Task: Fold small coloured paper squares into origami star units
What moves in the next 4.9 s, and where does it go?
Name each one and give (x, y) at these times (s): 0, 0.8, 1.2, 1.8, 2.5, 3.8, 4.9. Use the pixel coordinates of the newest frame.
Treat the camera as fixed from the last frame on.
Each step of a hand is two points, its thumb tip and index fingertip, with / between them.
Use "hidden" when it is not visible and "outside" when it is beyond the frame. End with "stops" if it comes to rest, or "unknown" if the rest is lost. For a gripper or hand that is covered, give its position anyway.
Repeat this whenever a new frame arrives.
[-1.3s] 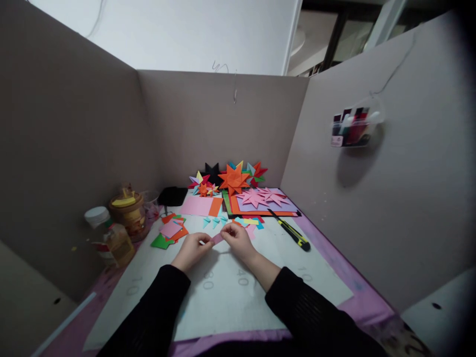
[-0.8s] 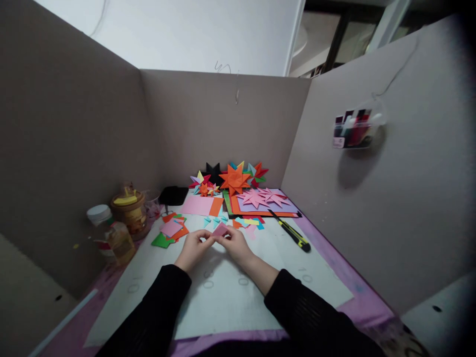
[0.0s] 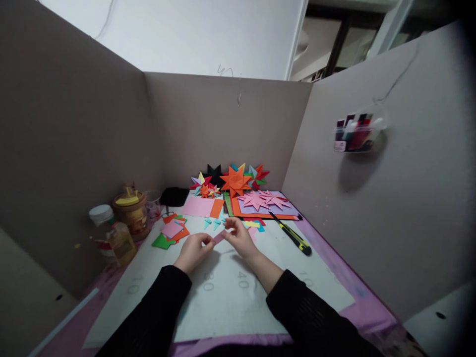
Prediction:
left hand: (215, 242)/(213, 247) (217, 241)/(210, 247) (212, 235)/(209, 240) (211, 233)/(210, 237) (214, 239)/(211, 244) (215, 236)/(212, 244) (209, 232)/(212, 231)
right hand: (224, 232)/(226, 222) (218, 242)/(221, 231) (219, 240)/(221, 232) (221, 242)/(219, 234) (222, 237)/(225, 229) (232, 221)/(233, 225) (224, 234)/(220, 235)

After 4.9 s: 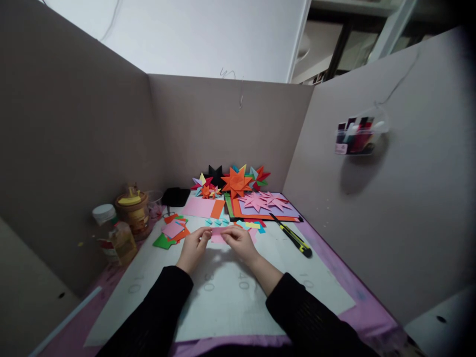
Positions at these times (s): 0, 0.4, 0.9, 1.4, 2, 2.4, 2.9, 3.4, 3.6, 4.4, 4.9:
small pink paper square: (217, 232) (219, 237) (212, 238) (211, 247) (216, 250) stops
left hand: (210, 232)/(213, 231) (217, 243)/(217, 234) (211, 245)/(211, 236) (205, 246)/(207, 233) (205, 247)/(208, 242) (205, 245)/(208, 243) (208, 257)/(214, 257) (206, 266)/(218, 264) (207, 267)/(217, 264) (211, 262)/(219, 259) (214, 263)/(219, 264)
right hand: (225, 234)/(221, 236) (230, 234)/(223, 230) (222, 245)/(218, 248) (225, 251)/(219, 253) (225, 245)/(218, 241) (221, 252)/(217, 253) (220, 252)/(218, 254) (219, 251)/(218, 251) (218, 249)/(218, 250) stops

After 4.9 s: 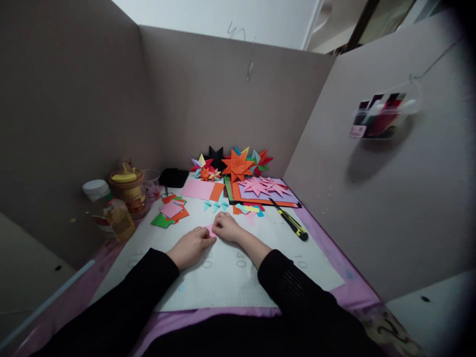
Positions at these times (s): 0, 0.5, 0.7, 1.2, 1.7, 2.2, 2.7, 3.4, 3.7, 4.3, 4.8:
left hand: (212, 243)/(216, 244) (213, 242)/(215, 244) (211, 243)/(216, 243) (209, 250)/(218, 242) (208, 249)/(219, 239) (205, 238)/(212, 240) (209, 236)/(210, 238) (203, 233)/(204, 235) (203, 229)/(202, 233) stops
right hand: (214, 228)/(215, 231) (214, 228)/(214, 230) (213, 229)/(214, 230) (215, 224)/(220, 219) (221, 223)/(220, 220) (216, 231)/(216, 229) (213, 237)/(215, 228) (217, 238)/(205, 238) stops

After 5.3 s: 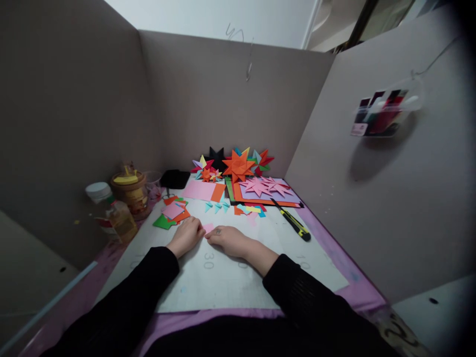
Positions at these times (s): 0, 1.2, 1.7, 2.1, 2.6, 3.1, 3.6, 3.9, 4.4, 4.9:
right hand: (213, 245)/(207, 246) (209, 229)/(210, 230) (210, 227)/(209, 228) (210, 227)/(210, 227) (210, 228)/(212, 222) (215, 229)/(207, 231) (212, 241)/(207, 242) (214, 244)/(210, 247) (220, 234)/(213, 234) (216, 241)/(208, 241)

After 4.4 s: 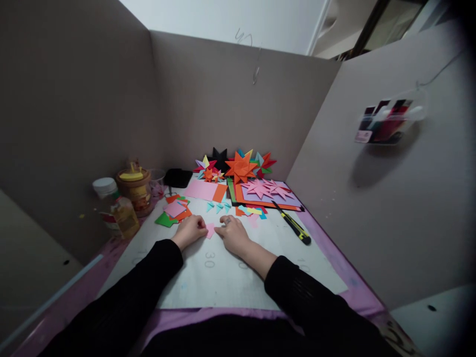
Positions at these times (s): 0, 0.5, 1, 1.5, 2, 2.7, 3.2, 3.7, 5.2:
small pink paper square: (210, 231) (211, 230) (209, 231) (209, 229) (210, 231) (209, 230) (210, 225) (213, 223) (218, 223)
left hand: (206, 231)/(204, 229) (206, 231)/(205, 230) (206, 231)/(204, 229) (207, 232)/(205, 227) (207, 232)/(206, 226) (207, 230)/(206, 219) (210, 230)/(211, 222) (221, 227)/(217, 230) (219, 221)/(219, 221)
right hand: (221, 234)/(214, 234) (217, 241)/(210, 240) (214, 242)/(206, 241) (209, 241)/(201, 237) (218, 241)/(211, 244) (228, 233)/(218, 226) (222, 227)/(217, 219) (224, 224)/(223, 226) (226, 222)/(226, 222)

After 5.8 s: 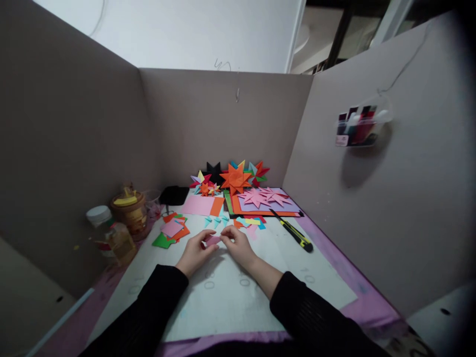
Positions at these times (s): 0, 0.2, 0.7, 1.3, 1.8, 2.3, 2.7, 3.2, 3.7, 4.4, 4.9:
small pink paper square: (213, 240) (212, 239) (211, 240) (216, 240) (215, 241) (213, 240) (211, 245) (216, 243) (222, 249) (221, 250) hidden
left hand: (217, 244)/(216, 234) (215, 241)/(215, 235) (215, 241)/(214, 234) (215, 240)/(214, 241) (213, 239)/(214, 242) (212, 240)/(213, 241) (207, 242)/(208, 246) (208, 253)/(211, 252) (217, 258)/(220, 258) (219, 250)/(219, 253) unknown
right hand: (223, 236)/(222, 236) (222, 236)/(221, 235) (224, 239)/(221, 243) (224, 239)/(222, 243) (222, 239)/(220, 242) (219, 240)/(218, 243) (218, 245)/(216, 245) (220, 247)/(216, 244) (225, 250)/(220, 246) (224, 249)/(223, 251) (233, 251)/(228, 251)

